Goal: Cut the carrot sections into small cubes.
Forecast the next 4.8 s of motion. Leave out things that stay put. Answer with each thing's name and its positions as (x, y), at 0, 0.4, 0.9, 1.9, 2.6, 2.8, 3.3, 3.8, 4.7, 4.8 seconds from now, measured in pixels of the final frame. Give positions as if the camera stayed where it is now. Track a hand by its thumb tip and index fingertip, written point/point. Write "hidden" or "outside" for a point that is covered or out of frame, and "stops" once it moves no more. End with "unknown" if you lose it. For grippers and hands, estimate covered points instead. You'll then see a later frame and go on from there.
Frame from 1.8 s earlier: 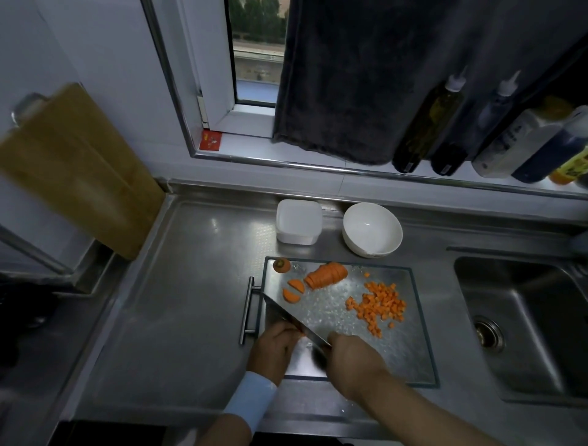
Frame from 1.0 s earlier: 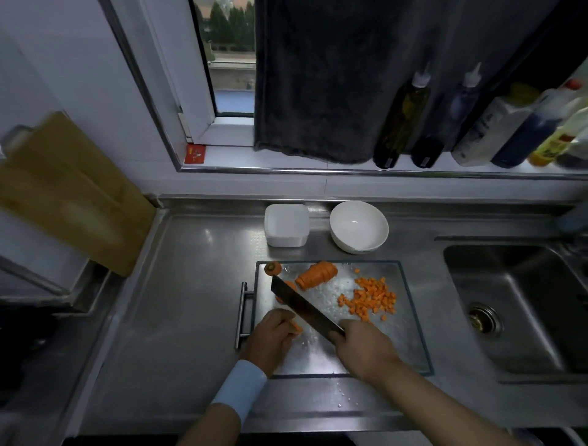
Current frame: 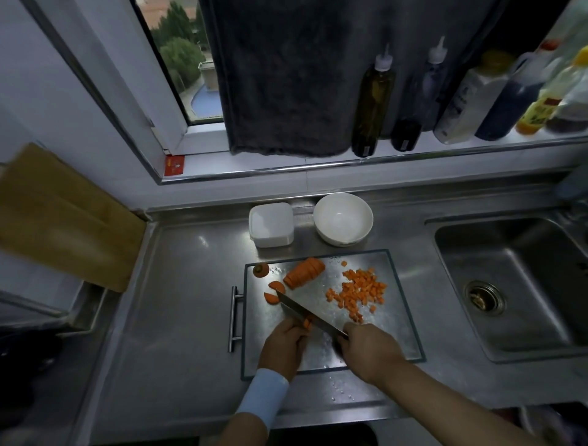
steel cleaver: (322, 325) (320, 333) (315, 324) (304, 323) (319, 332) (310, 325) (320, 335) (303, 325) (309, 330) (305, 325)
right hand: (337, 334)/(345, 344) (341, 343)/(342, 341) (334, 336)/(334, 336) (331, 337)/(327, 333) (341, 345)/(343, 349) (332, 341)/(333, 344) (340, 342)/(349, 351) (327, 342)/(327, 344) (332, 344)/(332, 350) (325, 340)/(325, 346)

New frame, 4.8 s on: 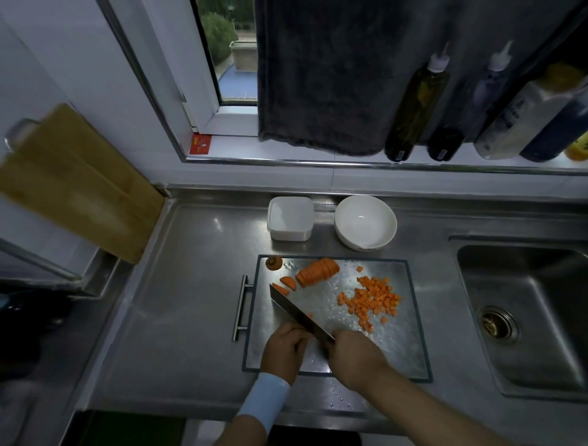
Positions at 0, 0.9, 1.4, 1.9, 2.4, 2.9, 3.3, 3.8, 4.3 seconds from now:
steel cleaver: (313, 326) (324, 337) (318, 333) (338, 321) (317, 338) (365, 316) (375, 316) (389, 301) (384, 334)
bunch of carrot strips: (310, 326) (308, 329) (312, 325) (325, 318) (339, 312) (339, 312) (339, 312) (339, 312) (369, 301)
left hand: (309, 340)/(313, 338) (307, 339)/(310, 337) (306, 338)/(310, 337) (308, 359)/(303, 343) (306, 375)/(303, 371) (319, 315)/(325, 315) (329, 302)/(337, 291) (329, 293)/(346, 287) (356, 312)/(377, 309)
right hand: (332, 345)/(331, 350) (344, 352)/(347, 362) (336, 354)/(336, 361) (352, 333)/(359, 344) (333, 348)/(339, 359) (380, 333)/(381, 342) (385, 328)/(385, 342) (404, 314)/(405, 327) (411, 339)/(400, 326)

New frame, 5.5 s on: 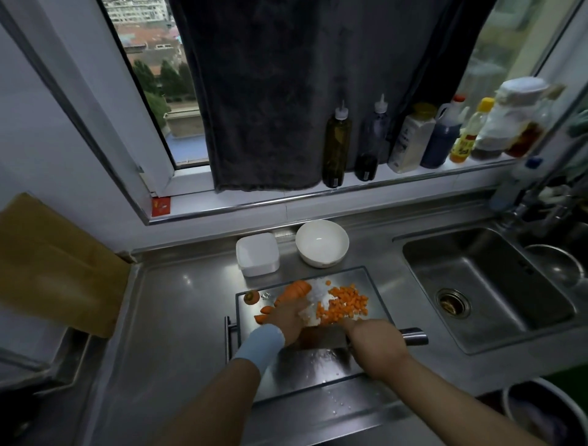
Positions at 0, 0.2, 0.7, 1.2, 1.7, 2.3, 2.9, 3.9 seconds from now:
steel cleaver: (332, 339) (322, 344) (343, 328) (313, 330) (320, 321) (305, 324) (303, 333) (304, 333)
half-moon carrot slice: (260, 319) (261, 319) (264, 317) (279, 345) (278, 347) (280, 348) (281, 356) (274, 348)
half-moon carrot slice: (267, 310) (267, 310) (267, 310) (267, 310) (271, 312) (281, 344) (284, 352) (280, 341)
left hand: (312, 317)/(320, 305) (278, 305)/(292, 299) (259, 319)/(271, 309) (281, 342)/(283, 346) (266, 314)/(271, 315) (280, 341)/(281, 340) (282, 359)/(285, 352) (286, 343)/(277, 335)
right hand: (354, 335)/(344, 324) (340, 351)/(344, 342) (356, 337)/(364, 344) (328, 337)/(337, 342) (333, 331)/(337, 333) (319, 332)/(323, 334) (318, 342)/(327, 346) (318, 344)/(327, 348)

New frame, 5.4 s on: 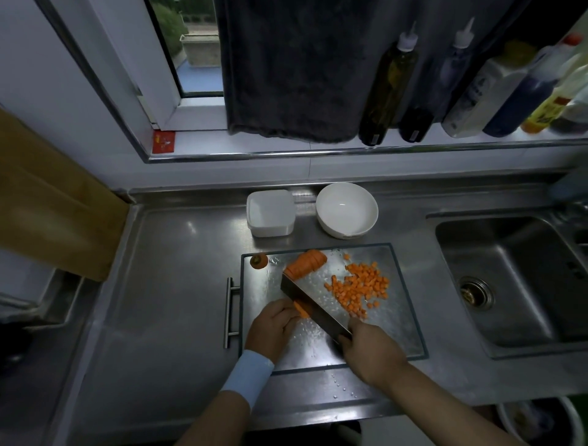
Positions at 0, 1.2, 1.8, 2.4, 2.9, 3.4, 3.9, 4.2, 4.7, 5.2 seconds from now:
steel cleaver: (324, 318) (312, 319) (311, 315) (303, 310) (324, 305) (322, 309) (310, 313) (304, 319) (308, 322) (296, 308)
left hand: (296, 321)/(300, 314) (296, 319)/(302, 316) (298, 317)/(301, 318) (297, 318)/(299, 318) (297, 317)/(299, 316) (298, 322)/(297, 323) (297, 330)/(300, 328) (299, 328)/(302, 327) (299, 327)/(302, 325) (298, 328)/(300, 331)
right hand: (339, 333)/(347, 340) (335, 340)/(338, 343) (337, 340)/(334, 337) (321, 332)/(320, 333) (341, 322)/(342, 327) (341, 323)/(343, 328) (326, 330)/(331, 336) (331, 341)/(332, 337) (339, 347)/(335, 339) (314, 330)/(317, 328)

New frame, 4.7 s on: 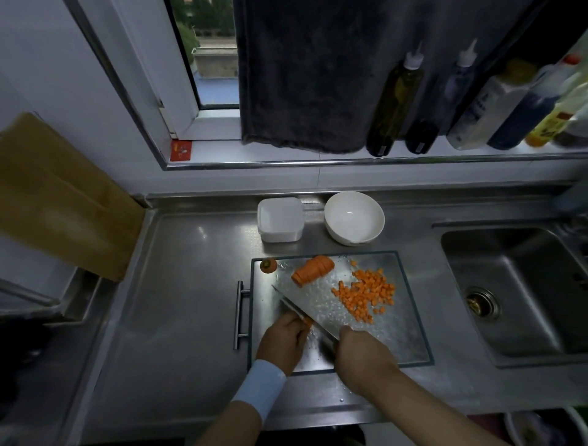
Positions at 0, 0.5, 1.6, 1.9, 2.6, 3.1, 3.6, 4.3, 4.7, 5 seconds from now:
steel cleaver: (316, 325) (304, 311) (301, 316) (314, 329) (302, 319) (314, 332) (307, 324) (311, 328) (313, 335) (309, 332)
right hand: (347, 349)/(342, 342) (322, 333)/(325, 331) (317, 333)/(323, 336) (337, 347)/(339, 351) (319, 338)/(322, 340) (339, 354)/(340, 357) (322, 349)/(326, 353) (322, 345)/(332, 354) (338, 357)/(338, 357) (333, 355)/(333, 356)

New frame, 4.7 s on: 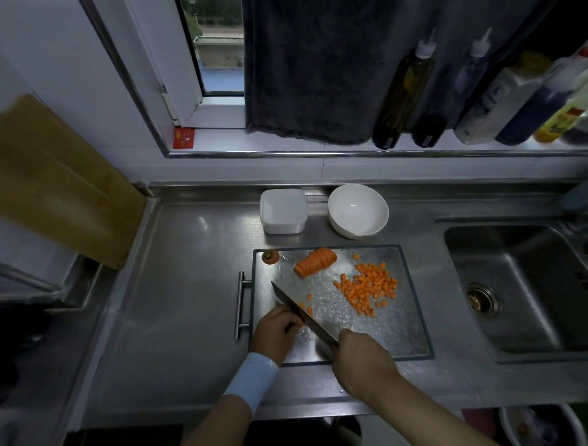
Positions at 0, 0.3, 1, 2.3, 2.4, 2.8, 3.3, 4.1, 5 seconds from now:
steel cleaver: (315, 326) (311, 323) (340, 310) (386, 314) (385, 314) (366, 317) (368, 310) (340, 288) (314, 301)
thick carrot slice: (300, 270) (300, 270) (300, 270) (300, 270) (300, 270) (300, 270) (300, 270) (301, 278) (298, 299)
left hand: (298, 325)/(301, 326) (297, 325)/(301, 325) (304, 312)/(309, 312) (364, 296)/(380, 292) (355, 282)/(368, 280) (318, 287)/(334, 285) (283, 280)/(294, 266) (304, 283)/(301, 283) (293, 306)/(297, 305)
right hand: (339, 348)/(339, 348) (335, 347)/(334, 347) (354, 326)/(359, 337) (406, 306)/(394, 298) (406, 309)/(394, 299) (383, 318)/(376, 311) (381, 323)/(385, 326) (348, 300)/(350, 303) (327, 312)/(333, 316)

